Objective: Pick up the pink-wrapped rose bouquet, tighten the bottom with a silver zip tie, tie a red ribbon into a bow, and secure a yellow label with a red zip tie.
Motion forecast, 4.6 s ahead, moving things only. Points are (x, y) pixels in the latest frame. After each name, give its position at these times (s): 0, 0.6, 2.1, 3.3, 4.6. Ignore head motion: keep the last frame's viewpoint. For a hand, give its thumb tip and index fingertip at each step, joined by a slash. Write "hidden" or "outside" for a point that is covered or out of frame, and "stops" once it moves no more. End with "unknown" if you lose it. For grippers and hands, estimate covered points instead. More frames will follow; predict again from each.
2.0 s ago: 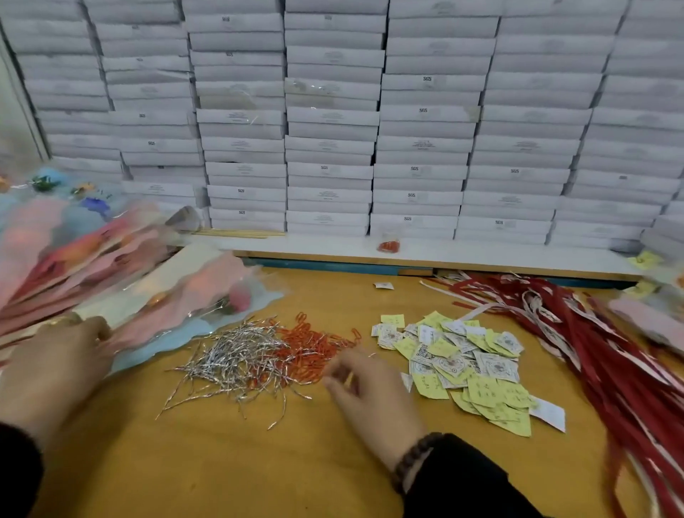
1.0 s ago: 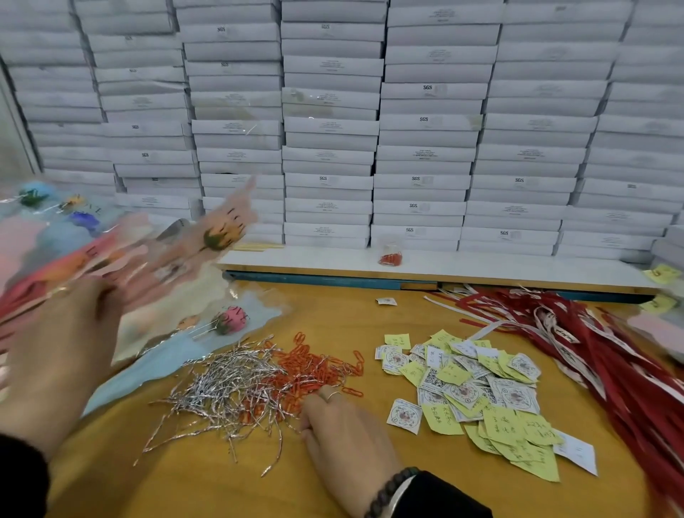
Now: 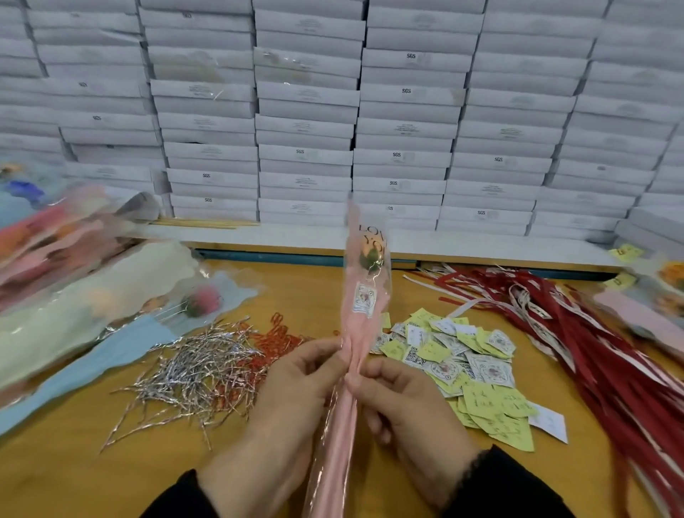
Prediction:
pink-wrapped rose bouquet: (353, 350) (357, 352) (367, 355) (361, 352) (357, 354)
left hand: (354, 350)/(364, 347) (352, 360)/(358, 347) (358, 368)/(358, 368) (362, 361)/(371, 354) (366, 369)/(367, 361)
right hand: (337, 380)/(343, 385) (357, 367)/(371, 371) (360, 371)/(363, 366) (370, 354)/(358, 357) (359, 363)/(359, 365)

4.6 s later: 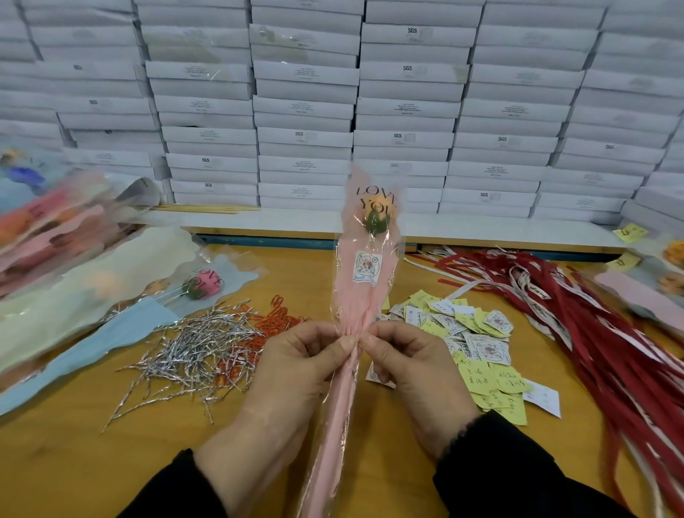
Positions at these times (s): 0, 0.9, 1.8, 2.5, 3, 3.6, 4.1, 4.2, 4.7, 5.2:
pink-wrapped rose bouquet: (353, 331) (361, 332) (295, 308) (343, 324) (340, 326) (345, 327) (349, 325) (350, 325) (348, 325) (336, 322)
silver twist tie: hidden hidden (306, 382) (335, 330) (339, 334) (344, 336) (347, 336) (349, 337) (349, 336) (345, 332)
left hand: (361, 345)/(362, 338) (365, 342)/(366, 348) (302, 310)/(311, 313) (343, 334)/(356, 352) (329, 324)/(350, 351) (339, 324)/(323, 321) (347, 327)/(353, 334) (352, 328)/(360, 339) (351, 329)/(364, 346) (336, 321)/(347, 340)
right hand: (355, 340)/(354, 342) (358, 351)/(350, 350) (305, 383)/(312, 376) (346, 332)/(341, 338) (343, 339)/(343, 346) (348, 339)/(341, 320) (343, 338)/(345, 350) (346, 337)/(346, 351) (347, 338)/(348, 353) (342, 346)/(342, 338)

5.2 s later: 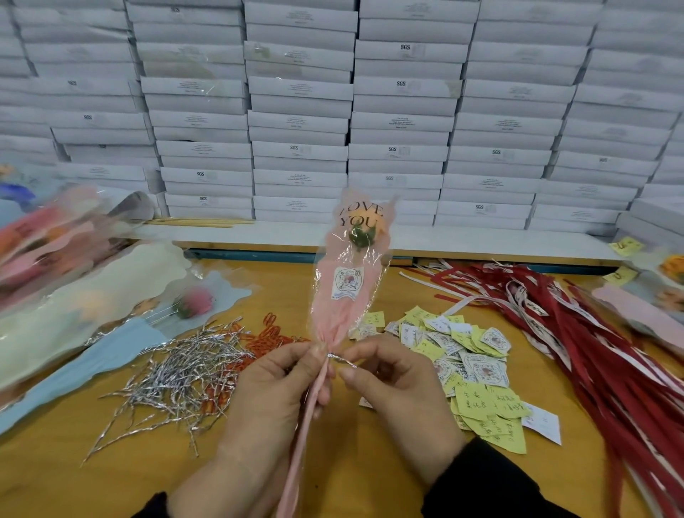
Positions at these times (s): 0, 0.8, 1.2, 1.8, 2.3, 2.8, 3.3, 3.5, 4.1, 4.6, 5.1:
pink-wrapped rose bouquet: (327, 348) (339, 352) (329, 348) (328, 348) (335, 348) (329, 351) (327, 352) (327, 348) (356, 366) (344, 365) (336, 363)
left hand: (327, 347)/(338, 368) (341, 357)/(351, 376) (330, 351)/(340, 370) (331, 356)/(342, 374) (341, 362)/(350, 367) (332, 361)/(340, 364) (332, 357)/(335, 359) (330, 356)/(334, 358) (366, 398)/(378, 408) (349, 384)/(352, 381) (343, 376)/(347, 375)
right hand: (334, 372)/(333, 366) (345, 367)/(349, 356) (331, 366)/(338, 366) (343, 357)/(335, 359) (329, 372)/(332, 379) (329, 368)/(328, 374) (324, 377)/(334, 381) (327, 370)/(324, 361) (350, 353)/(358, 383) (537, 336)/(542, 339) (612, 375)/(606, 385)

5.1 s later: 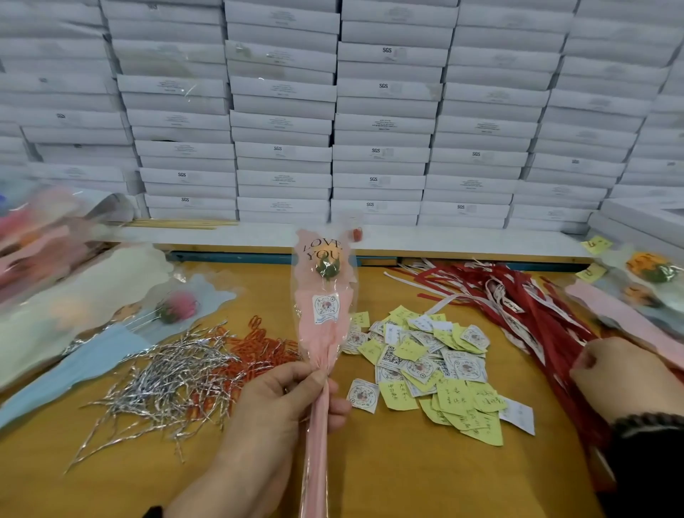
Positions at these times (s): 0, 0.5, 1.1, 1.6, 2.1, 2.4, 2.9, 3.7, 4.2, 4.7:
pink-wrapped rose bouquet: (321, 365) (321, 367) (322, 366) (323, 366) (322, 364) (326, 362) (338, 370) (329, 368) (346, 385) (350, 380)
red ribbon: hidden hidden hidden (576, 354) (529, 344) (432, 353) (437, 355) (410, 366) (327, 391) (331, 386)
left hand: (328, 378)/(332, 377) (328, 379)/(334, 377) (329, 379)/(332, 374) (328, 375)/(333, 374) (326, 373)/(331, 374) (333, 376)/(338, 371) (348, 390)/(356, 390) (335, 384)/(344, 371) (271, 337)/(277, 319) (321, 352)/(306, 390)
right hand: (581, 368)/(576, 377) (590, 355)/(581, 360) (585, 363)/(581, 376) (573, 337)/(568, 340) (496, 268)/(502, 281) (349, 376)/(346, 383) (348, 380)/(345, 388) (319, 385)/(322, 390) (331, 405)/(342, 403) (339, 393)/(350, 402)

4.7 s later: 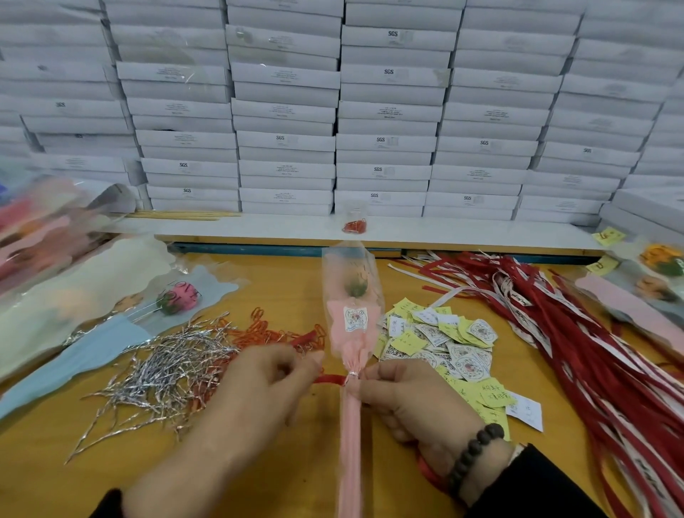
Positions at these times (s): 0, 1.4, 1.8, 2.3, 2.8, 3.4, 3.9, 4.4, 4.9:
pink-wrapped rose bouquet: (353, 374) (325, 397) stops
red ribbon: (333, 379) (344, 408) (342, 406) (340, 402) (342, 405) (336, 403) (321, 389) (328, 380) (327, 386)
left hand: (323, 345)/(307, 384) (334, 372)/(346, 377) (330, 367)/(344, 387) (331, 365)/(337, 389) (330, 365)/(335, 391) (332, 364)/(340, 381) (327, 356)/(341, 362) (326, 359)/(334, 374) (330, 363)/(330, 388)
right hand: (341, 387)/(353, 396) (386, 380)/(401, 402) (396, 336)/(403, 353) (386, 315)/(382, 293) (381, 334)/(416, 364) (351, 342)/(351, 346) (326, 371)/(323, 383) (325, 382)/(310, 337) (324, 374)/(317, 367)

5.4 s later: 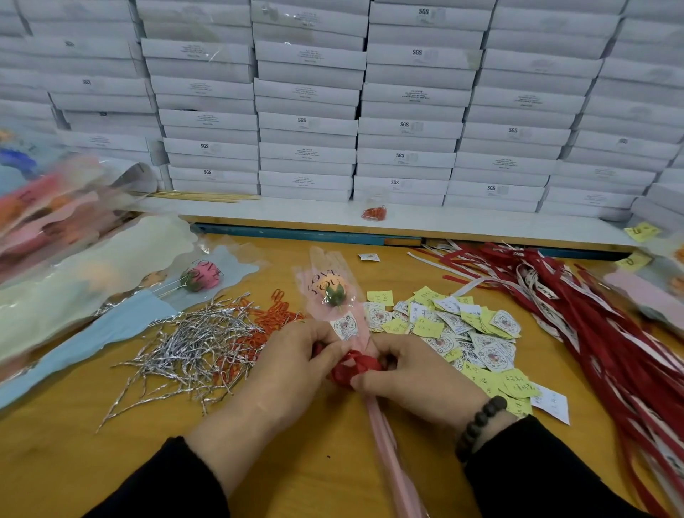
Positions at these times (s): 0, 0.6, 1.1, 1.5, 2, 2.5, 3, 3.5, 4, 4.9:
pink-wrapped rose bouquet: (363, 372) (363, 372) (363, 372) (363, 372) (363, 372) (363, 372) (350, 368) (352, 372) (366, 365) (339, 380)
red ribbon: (351, 366) (352, 361) (355, 359) (359, 364) (360, 364) (350, 367) (348, 368) (349, 369) (361, 360) (336, 375)
left hand: (350, 339)/(345, 360) (347, 334)/(340, 361) (346, 335)/(342, 359) (347, 334)/(340, 356) (328, 323)/(313, 342) (281, 314)/(252, 339) (345, 355)/(344, 349) (332, 345)/(329, 353) (332, 377)/(334, 388) (330, 322)/(341, 329)
right hand: (344, 378)/(362, 376) (348, 368)/(343, 367) (338, 366)/(356, 375) (377, 355)/(380, 346) (411, 352)/(415, 365) (428, 366)/(429, 371) (351, 361)/(351, 364) (367, 376)/(370, 383) (387, 358)/(384, 364) (345, 388)/(345, 404)

